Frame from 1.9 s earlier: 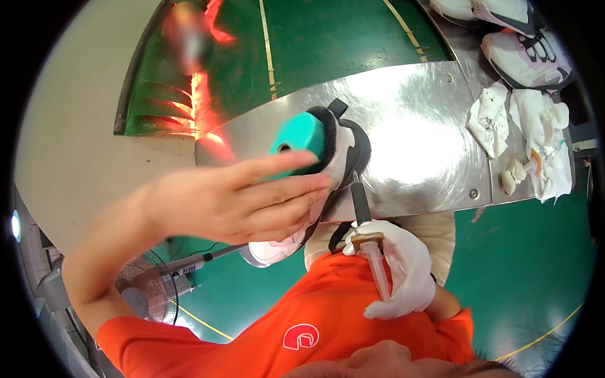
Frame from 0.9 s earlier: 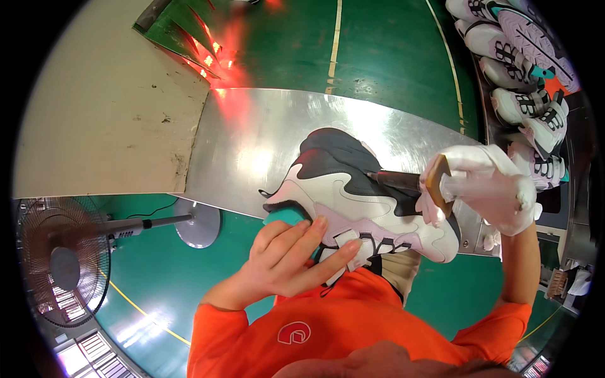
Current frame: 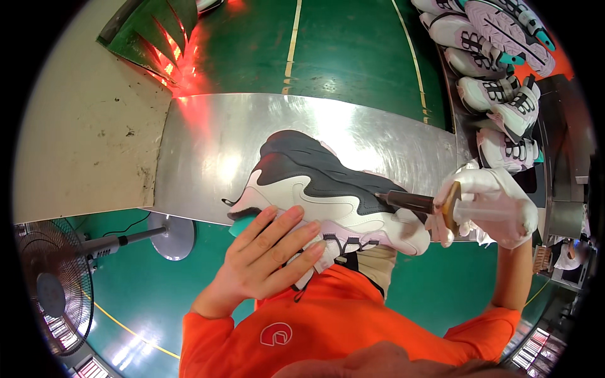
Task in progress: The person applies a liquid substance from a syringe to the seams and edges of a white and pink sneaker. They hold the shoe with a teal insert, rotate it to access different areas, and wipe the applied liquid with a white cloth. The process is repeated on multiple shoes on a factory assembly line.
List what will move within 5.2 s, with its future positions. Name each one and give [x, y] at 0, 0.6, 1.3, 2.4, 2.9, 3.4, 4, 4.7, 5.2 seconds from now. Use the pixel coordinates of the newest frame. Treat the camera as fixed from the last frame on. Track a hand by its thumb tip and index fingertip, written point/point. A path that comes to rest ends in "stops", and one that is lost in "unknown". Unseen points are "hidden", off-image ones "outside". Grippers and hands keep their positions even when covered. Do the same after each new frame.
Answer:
white and pink sneaker with teal insert: [326, 200] [329, 203] [333, 187] [195, 22] stops
white and pink sneaker with teal insert: [517, 112] [517, 112] [517, 112] [517, 112] [520, 113] [492, 101] [359, 144] [290, 187] [281, 192]
syringe with black barrel: [442, 207] [467, 218] [496, 188] [451, 204] [443, 203] stops
clear syringe with green tip: [489, 222] [489, 222] [489, 222] [489, 222] [489, 222] [489, 222] [478, 221] [494, 234] [482, 237]
left hand: [303, 250]/[317, 244] [301, 248]/[316, 243] [304, 227]/[316, 207] [322, 39]/[321, 17] [497, 97]/[476, 116] [438, 102]/[437, 100] [409, 253]/[416, 235] [254, 223]/[259, 228] [260, 244]/[263, 238]
right hand: [530, 233]/[437, 201] [535, 254]/[464, 203] [488, 243]/[495, 187] [412, 210]/[449, 194] [441, 232]/[491, 212] [446, 225]/[482, 212] [432, 234]/[466, 208] [470, 252]/[490, 219] [483, 256]/[473, 226]

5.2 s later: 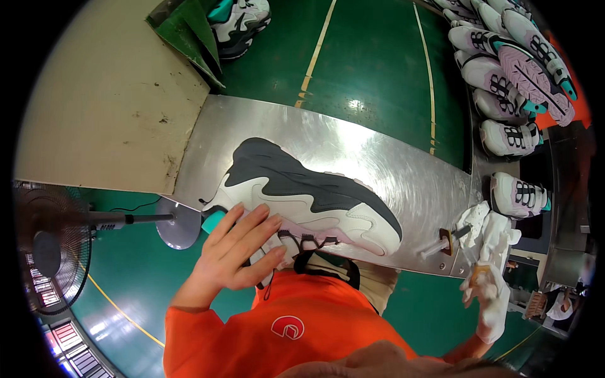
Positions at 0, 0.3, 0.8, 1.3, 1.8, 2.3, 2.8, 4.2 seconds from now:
white and pink sneaker with teal insert: [302, 206] [300, 205] [301, 207] [306, 208] [310, 215] [312, 214] [324, 202] [356, 167]
clear syringe with green tip: [480, 276] [450, 251] [438, 240] [448, 253] [456, 261] [458, 274] [423, 281] [396, 248]
left hand: [273, 250]/[279, 246] [269, 249]/[278, 246] [267, 249]/[275, 247] [264, 244]/[274, 240] [270, 256]/[282, 249] [286, 262]/[287, 248] [287, 246]/[292, 224] [318, 182]/[334, 127]
right hand: [478, 294]/[473, 265] [501, 319]/[452, 267] [493, 299]/[441, 248] [476, 293]/[440, 251] [471, 300]/[438, 256] [465, 317]/[436, 261] [384, 349]/[407, 276] [357, 301]/[375, 248]

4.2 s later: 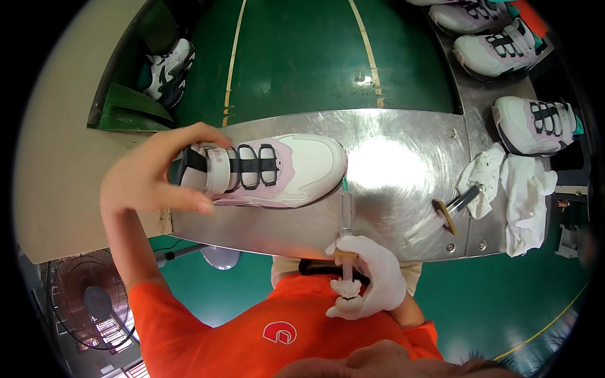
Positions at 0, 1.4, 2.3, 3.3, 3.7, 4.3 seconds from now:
white and pink sneaker with teal insert: [260, 170] [255, 179] [274, 175] [280, 169] [283, 166] [278, 174]
syringe with black barrel: [447, 214] [447, 214] [447, 214] [447, 214] [447, 214] [449, 235]
clear syringe with green tip: [346, 246] [260, 161] [367, 183] [524, 202] [520, 218] [520, 218]
left hand: [217, 202]/[228, 140] [181, 122]/[204, 90] [191, 116]/[215, 102] stops
right hand: [331, 306]/[335, 246] [360, 323]/[293, 123] [430, 282]/[367, 164] [496, 229]/[524, 202] [415, 231]/[482, 193] [416, 255]/[450, 220]

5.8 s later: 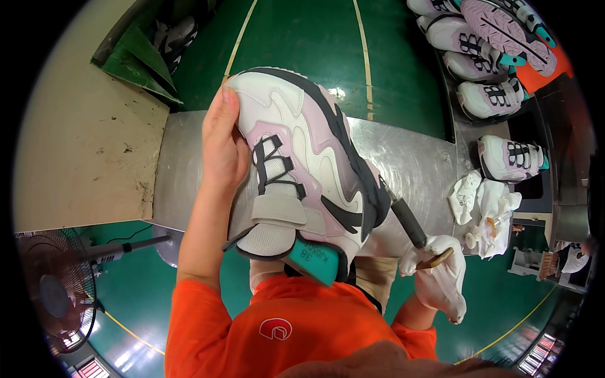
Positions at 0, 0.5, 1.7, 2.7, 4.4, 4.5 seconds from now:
white and pink sneaker with teal insert: [302, 165] hidden [298, 126] [317, 132] [300, 167] [300, 169]
syringe with black barrel: [423, 246] [412, 236] [468, 248] [462, 238] [450, 247] [448, 249]
right hand: [455, 331]/[430, 243] [449, 319]/[419, 228] [467, 284]/[473, 238] [482, 274]/[460, 230] [434, 272]/[453, 234] [429, 272]/[450, 234]

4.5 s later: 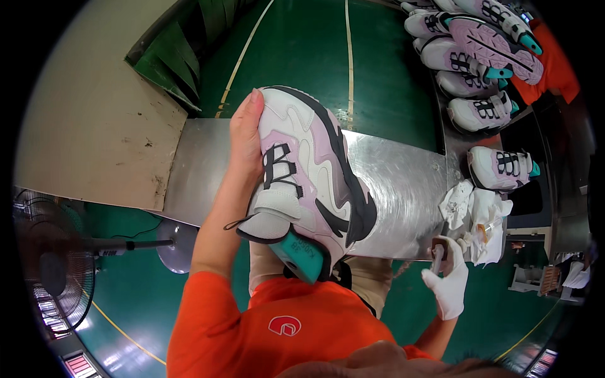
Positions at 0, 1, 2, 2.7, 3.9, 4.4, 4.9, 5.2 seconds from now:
white and pink sneaker with teal insert: [302, 175] [305, 179] [306, 181] [302, 181] [297, 183] [281, 176] [263, 175] [255, 189]
syringe with black barrel: [440, 251] [395, 232] [394, 228] [403, 231] [410, 249] [398, 254] [392, 250] [393, 249]
left hand: [256, 91]/[277, 95] [258, 90]/[279, 99] [259, 90]/[278, 99] [255, 91]/[276, 99] [252, 93]/[273, 103] [255, 95]/[271, 105] [235, 105]/[241, 111] [207, 170]/[212, 166]
right hand: [420, 271]/[441, 238] [436, 294]/[400, 228] [443, 292]/[400, 227] [458, 296]/[403, 226] [454, 300]/[407, 249] [415, 306]/[390, 254] [409, 313]/[392, 251] [405, 317]/[392, 248]

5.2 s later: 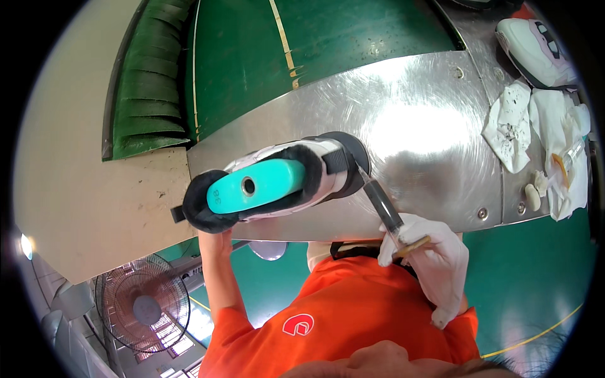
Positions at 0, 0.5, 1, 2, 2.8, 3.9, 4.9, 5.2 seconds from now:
white and pink sneaker with teal insert: [274, 181] [288, 192] [300, 214] [284, 215] [289, 217] [272, 185] [285, 154] [276, 160]
syringe with black barrel: [402, 238] [389, 232] [362, 269] [257, 215] [373, 258] [570, 154] [379, 156] [373, 156]
left hand: [207, 195]/[219, 184] [256, 258]/[264, 252] [277, 241]/[306, 225] [275, 256]/[276, 254] [269, 252]/[275, 247] [251, 220]/[213, 197] [231, 132]/[230, 135] [235, 133]/[232, 138]
right hand: [418, 336]/[396, 238] [390, 324]/[385, 229] [354, 341]/[356, 264] [219, 272]/[284, 191] unknown

